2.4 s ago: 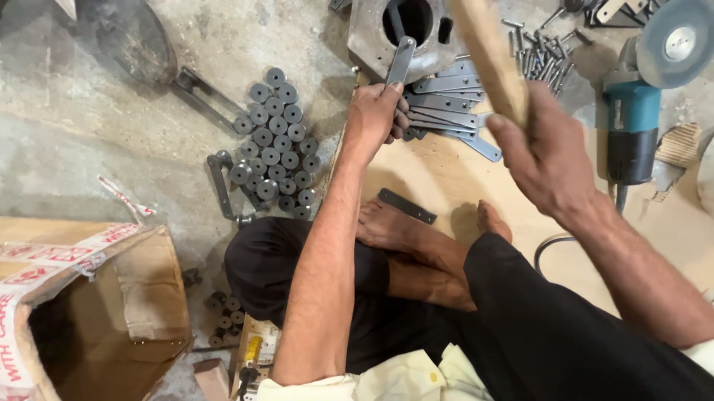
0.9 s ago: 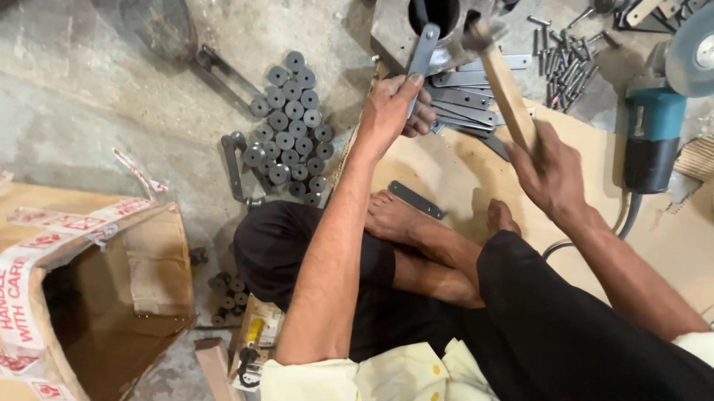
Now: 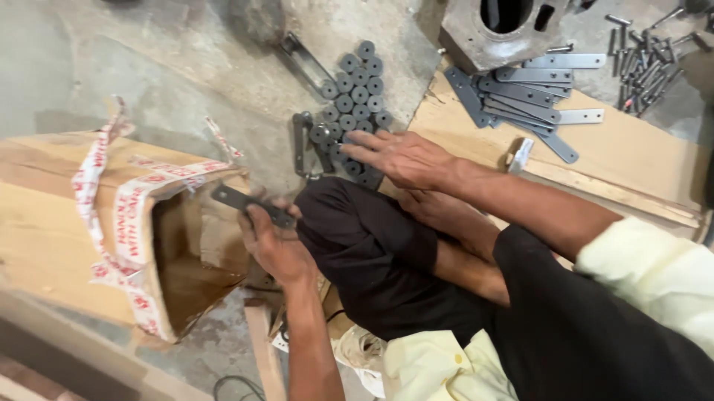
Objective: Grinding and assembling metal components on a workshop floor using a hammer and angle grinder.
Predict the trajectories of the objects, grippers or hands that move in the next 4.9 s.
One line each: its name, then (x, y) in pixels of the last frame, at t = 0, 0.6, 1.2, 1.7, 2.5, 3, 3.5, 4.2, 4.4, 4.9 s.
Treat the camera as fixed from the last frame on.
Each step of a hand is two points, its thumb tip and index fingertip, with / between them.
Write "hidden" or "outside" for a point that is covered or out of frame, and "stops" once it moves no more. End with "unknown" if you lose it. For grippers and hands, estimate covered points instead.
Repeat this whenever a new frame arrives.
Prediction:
flat metal strip with pin: (252, 206) (327, 205) (387, 183) (413, 172) (477, 80) (482, 71) (481, 72) (483, 72) (480, 73) (474, 71)
round metal roller: hidden hidden (410, 144) (425, 149) (499, 54) (507, 50) (503, 47) (505, 45) (503, 46) (489, 50)
flat gray metal strip with holes: hidden hidden hidden hidden hidden (535, 120) (529, 114) (563, 112) (529, 109) (501, 81)
left hand: (249, 210)/(253, 192) (308, 198)/(336, 204) (371, 168)/(397, 193) (401, 158)/(421, 189) (476, 84)/(485, 101) stops
right hand: (387, 164)/(345, 144) (381, 159)/(369, 149) (429, 141)/(413, 127) (438, 149)/(426, 134) (550, 53)/(554, 38) (550, 130)/(554, 112) (550, 134)/(554, 116) (578, 91)/(567, 75) (537, 97)/(527, 88) (506, 68)/(503, 72)

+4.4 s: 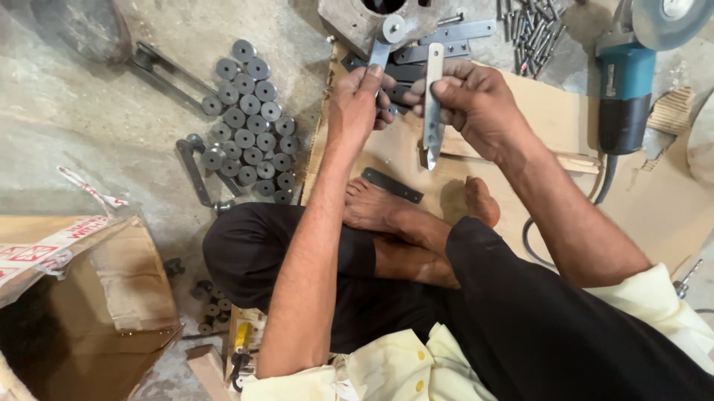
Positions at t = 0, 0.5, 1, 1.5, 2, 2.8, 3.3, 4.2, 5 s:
wooden-handled hammer: (500, 155) (500, 155) (500, 155) (500, 155) (500, 155) (503, 92) (495, 26) (477, 86) (490, 173)
flat metal strip with pin: (377, 60) (371, 59) (378, 60) (369, 69) (365, 62) stops
flat gray metal strip with holes: (433, 96) (399, 69) (422, 56) (383, 70) (381, 58) (376, 52) (376, 52) stops
left hand: (377, 67)/(390, 85) (374, 67)/(387, 85) (377, 67)/(390, 89) (371, 69)/(388, 78) (385, 80)/(375, 92) (380, 72)/(376, 113) (377, 74)/(378, 110) (367, 73)/(375, 106) (356, 72)/(373, 87)
right hand: (438, 83)/(426, 73) (400, 55)/(399, 59) (418, 47)/(418, 50) (381, 51)/(388, 70) (389, 52)/(387, 68) (490, 114)/(498, 101) (479, 48)/(496, 39) (466, 104)/(488, 73) (587, 114)/(591, 106)

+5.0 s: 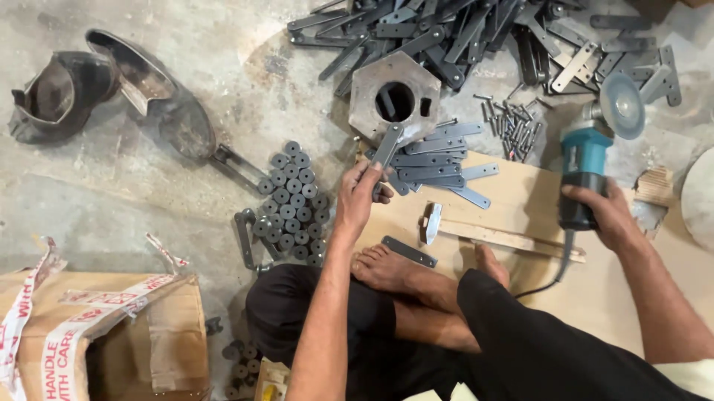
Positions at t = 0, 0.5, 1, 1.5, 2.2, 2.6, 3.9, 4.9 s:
teal angle grinder: (587, 154) (563, 152) (526, 196) (521, 186) (491, 158) (492, 158) stops
left hand: (375, 164)/(389, 174) (374, 173)/(383, 183) (368, 165)/(383, 176) stops
right hand: (570, 186)/(577, 180) (591, 145)/(543, 152) (544, 194)/(507, 188) (524, 178)/(511, 183) (472, 183)/(508, 151) (471, 183)/(505, 148) (469, 184)/(502, 151) (475, 184)/(511, 159)

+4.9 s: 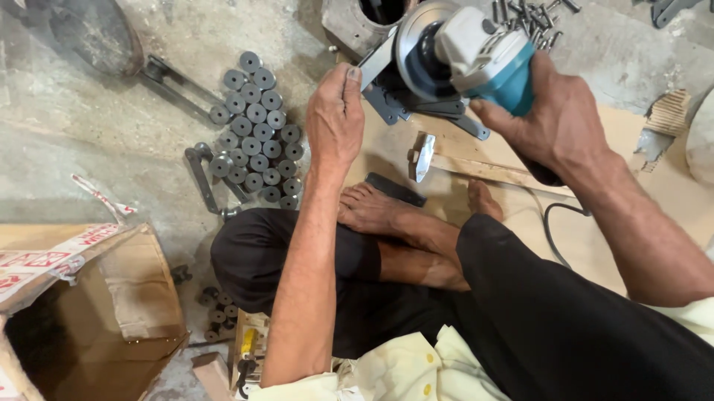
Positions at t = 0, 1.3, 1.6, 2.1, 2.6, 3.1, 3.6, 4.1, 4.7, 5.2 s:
wooden-handled hammer: (489, 172) (489, 172) (489, 172) (489, 172) (489, 172) (489, 172) (501, 161) (514, 100) (570, 102) (466, 62)
teal angle grinder: (508, 78) (508, 74) (564, 83) (619, 110) (626, 95) (665, 46) (623, 55) stops
flat gray metal strip with holes: (376, 62) (377, 62) (378, 59) (364, 50) (359, 49) (363, 49) (377, 35) (376, 55) stops
left hand: (352, 70)/(360, 88) (354, 68)/(358, 80) (354, 73)/(357, 87) (348, 64)/(358, 91) (338, 61)/(341, 88) (342, 63)/(347, 91) (360, 57)/(364, 82) (355, 66)/(359, 86) (355, 63)/(359, 80) (361, 64)/(352, 82)
right hand: (480, 107)/(528, 73) (481, 102)/(528, 60) (554, 77)/(557, 70) (652, 122)/(590, 124) (584, 125)/(600, 122) (616, 110)/(665, 85) (491, 173)/(498, 150) (499, 150)/(512, 129) (516, 112)/(532, 84) (468, 104)/(491, 97)

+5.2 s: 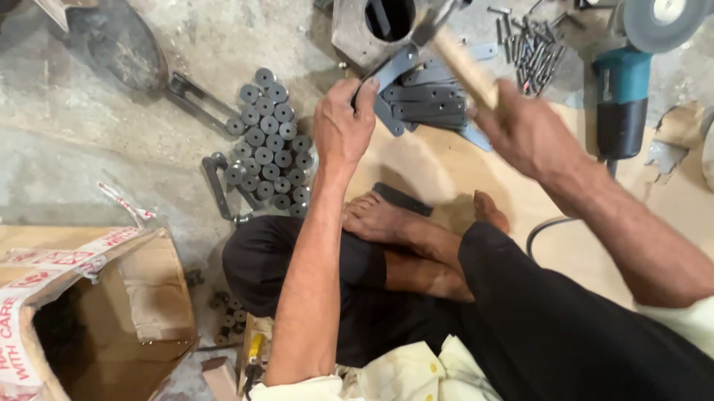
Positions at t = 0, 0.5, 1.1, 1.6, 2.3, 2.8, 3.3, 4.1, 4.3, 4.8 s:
wooden-handled hammer: (473, 80) (528, 74) (470, 100) (534, 90) (525, 80) (548, 140) (543, 193) stops
flat metal strip with pin: (387, 76) (386, 67) (381, 83) (391, 72) (388, 72) (394, 98) (435, 162) (429, 140) (471, 42) hidden
round metal roller: hidden hidden hidden hidden hidden (407, 67) (441, 121) hidden hidden hidden
flat gray metal strip with holes: (389, 71) (388, 62) (384, 79) (394, 66) (392, 67) (386, 89) (418, 149) (411, 141) (449, 31) hidden
left hand: (371, 81)/(362, 97) (364, 78)/(368, 99) (372, 84)/(370, 97) (373, 77)/(367, 93) (373, 79)/(368, 93) (363, 107)/(378, 135) (395, 161)/(407, 197) (418, 173)/(421, 168) (390, 165)/(395, 157) (320, 160)/(338, 160)
right hand: (474, 121)/(497, 114) (503, 105)/(501, 96) (474, 125)/(495, 104) (509, 109)/(509, 114) (497, 122)/(512, 112) (541, 160)/(561, 151) (459, 150)/(464, 101) (454, 90)/(423, 114) outside/(460, 5) (391, 131)/(392, 116)

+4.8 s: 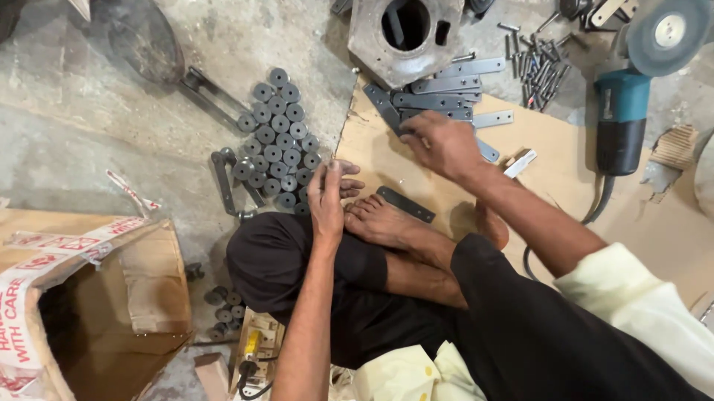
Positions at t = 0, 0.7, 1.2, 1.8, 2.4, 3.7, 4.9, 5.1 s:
dark flat metal strip with holes: (406, 204) (406, 204) (406, 204) (396, 202) (402, 176) (406, 82) stops
flat gray metal strip with holes: (430, 101) (427, 99) (441, 110) (438, 122) stops
left hand: (332, 165)/(348, 167) (355, 169)/(356, 168) (349, 168)/(351, 168) (345, 168)/(345, 166) (347, 168)/(343, 162) (398, 91)/(413, 104) (399, 86)/(408, 108) (398, 86)/(408, 109)
right hand: (402, 141)/(404, 127) (394, 130)/(398, 121) (389, 140)/(399, 120) (395, 199)/(402, 180) (409, 176)/(408, 169) (507, 59)/(511, 39) (415, 49)/(419, 40) (418, 54)/(422, 38)

